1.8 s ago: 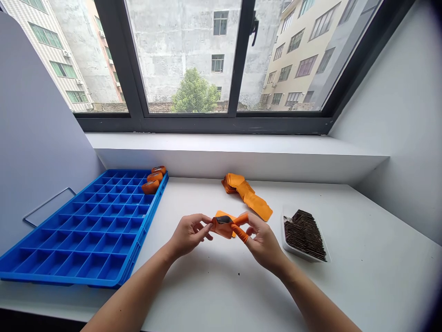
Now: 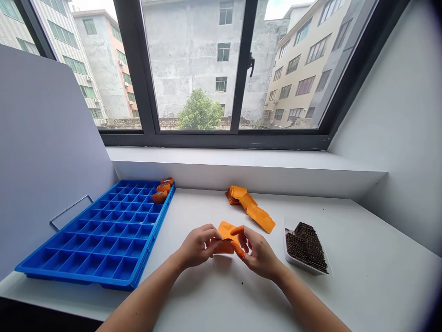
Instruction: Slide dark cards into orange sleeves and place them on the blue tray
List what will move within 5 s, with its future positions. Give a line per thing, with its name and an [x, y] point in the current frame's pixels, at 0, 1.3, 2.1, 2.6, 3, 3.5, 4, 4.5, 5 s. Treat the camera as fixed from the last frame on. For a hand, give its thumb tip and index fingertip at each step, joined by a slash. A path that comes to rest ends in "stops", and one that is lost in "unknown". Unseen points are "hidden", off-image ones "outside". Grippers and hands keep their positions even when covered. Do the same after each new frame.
orange sleeve: [224, 246] [162, 192] stops
left hand: [219, 243]/[222, 245] [159, 193]/[159, 193] [157, 194]/[157, 192] [157, 193]/[157, 192] [157, 194]/[157, 196] [158, 195]/[158, 195] [159, 192]/[161, 193] [158, 193]/[160, 192] [158, 197]/[162, 193]
right hand: [233, 243]/[233, 238] [233, 246]/[232, 241] [232, 250]/[230, 250] [233, 251]/[233, 253] [230, 254]/[232, 253] [231, 253]/[235, 256] [233, 244]/[232, 248] stops

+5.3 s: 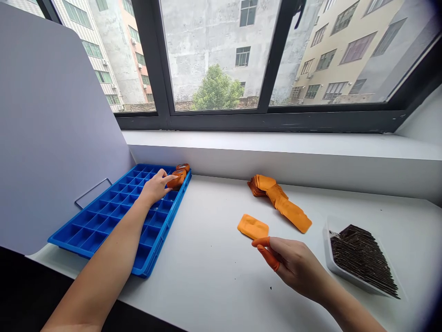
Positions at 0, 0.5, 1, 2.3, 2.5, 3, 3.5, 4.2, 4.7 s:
orange sleeve: [253, 228] [253, 228] [253, 228] [253, 228] [253, 228] [253, 228] [257, 228] [266, 235] [262, 235]
left hand: [170, 189]/[177, 177] [174, 185]/[176, 172] [176, 183]/[177, 180] [174, 184]/[174, 185] [172, 181]/[170, 177] [167, 178]/[158, 165] [160, 175]/[147, 160] [254, 248]/[264, 225] [254, 235]/[252, 234]
right hand: [262, 248]/[257, 250] [263, 247]/[261, 252] [263, 247]/[263, 254] [261, 248]/[259, 252] [265, 243]/[262, 247] [260, 244]/[260, 232] [262, 238]/[263, 237] [263, 235]/[267, 238] [263, 244]/[264, 237]

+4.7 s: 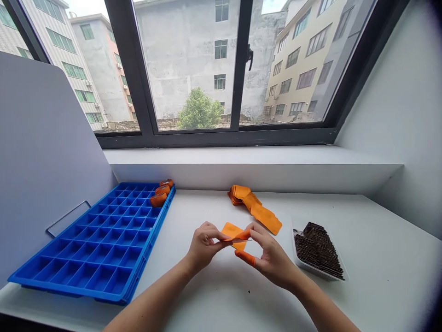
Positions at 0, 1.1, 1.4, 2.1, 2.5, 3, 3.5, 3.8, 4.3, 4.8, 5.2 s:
orange sleeve: [235, 241] [241, 249] [232, 234] [231, 232] [233, 231] [235, 231] [244, 244] [245, 245] [245, 244] [242, 244] [239, 242]
dark card: hidden hidden hidden hidden hidden [300, 230] [275, 227] [255, 236] [253, 238] [247, 240] [245, 238]
left hand: [232, 242]/[230, 241] [241, 253]/[241, 250] [232, 239]/[233, 239] [229, 235]/[231, 230] [230, 235]/[232, 230] [229, 234]/[236, 232] [236, 244]/[242, 249] [237, 246]/[244, 246] [238, 246]/[244, 247] [238, 246]/[244, 246] [235, 243]/[242, 241]
right hand: [236, 249]/[238, 243] [239, 248]/[255, 250] [270, 222]/[270, 223] [306, 235]/[312, 238] [312, 231]/[312, 233] [314, 229]/[315, 231] [286, 223]/[283, 225] [266, 233]/[264, 234] [262, 234]/[261, 234] [256, 238]/[252, 235] [254, 240]/[251, 237]

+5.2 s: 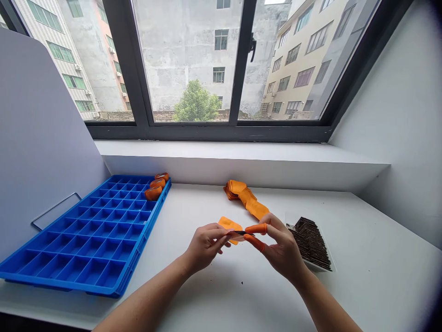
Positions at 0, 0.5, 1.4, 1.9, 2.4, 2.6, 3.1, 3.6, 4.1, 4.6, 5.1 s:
orange sleeve: [235, 236] [233, 234] [232, 236] [231, 236] [230, 238] [230, 239] [229, 251] [182, 208] [156, 190] stops
left hand: [230, 237]/[238, 235] [230, 235]/[237, 234] [230, 237]/[237, 233] [230, 238]/[236, 234] [233, 241]/[236, 240] [231, 241]/[234, 240] [226, 246]/[232, 242] [178, 204]/[183, 205] [151, 191]/[152, 191] stops
right hand: [249, 234]/[247, 231] [247, 236]/[246, 232] [242, 237]/[242, 233] [241, 237]/[239, 235] [241, 237]/[244, 233] [242, 236]/[242, 237] [237, 241]/[237, 244] [234, 244]/[234, 240] [237, 241]/[234, 243] [233, 248]/[231, 249] [231, 251]/[229, 253]

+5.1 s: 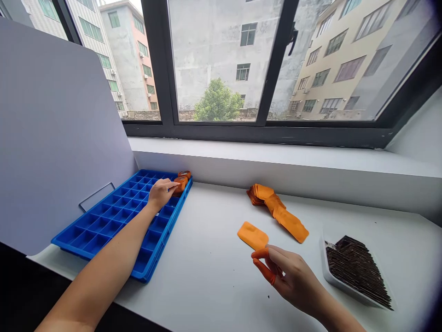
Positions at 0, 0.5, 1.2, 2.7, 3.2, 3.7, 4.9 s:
orange sleeve: [179, 186] [178, 187] [179, 187] [172, 196] [171, 198] [172, 198] [175, 198]
orange sleeve: [253, 236] [253, 236] [253, 236] [253, 236] [253, 236] [253, 236] [256, 245]
left hand: [176, 185]/[179, 185] [175, 185]/[177, 184] [176, 187]/[176, 187] [174, 194]/[170, 195] [173, 198]/[167, 200] [170, 196]/[166, 198] [259, 263]/[248, 252]
right hand: [259, 260]/[257, 261] [260, 261]/[258, 261] [260, 261]/[257, 262] [262, 258]/[262, 260] [262, 256]/[262, 258] [263, 248]/[264, 245] [269, 243]/[269, 256]

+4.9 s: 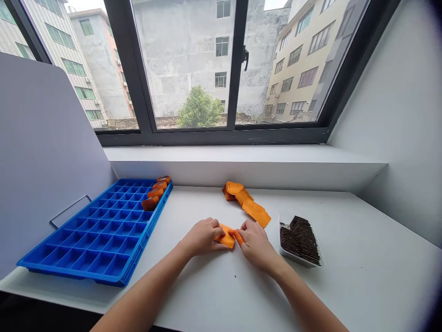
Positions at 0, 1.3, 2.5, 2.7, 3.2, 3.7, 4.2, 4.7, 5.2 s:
orange sleeve: [227, 236] [227, 240] [225, 228] [226, 230] [222, 222] [224, 225] [230, 231] [228, 238] [232, 240]
left hand: [229, 250]/[220, 242] [222, 242]/[230, 232] [223, 229]/[225, 228] [222, 227]/[225, 228] [214, 217]/[220, 220] [216, 219]/[221, 225] [221, 226]/[227, 230] [231, 251]/[231, 239] [231, 240]/[232, 236]
right hand: [235, 232]/[238, 243] [224, 243]/[233, 246] [299, 218]/[297, 219] [296, 227]/[297, 227] [287, 229]/[289, 232] [287, 223]/[291, 223] [238, 233]/[235, 227] [232, 236]/[239, 240] [241, 233]/[240, 230]

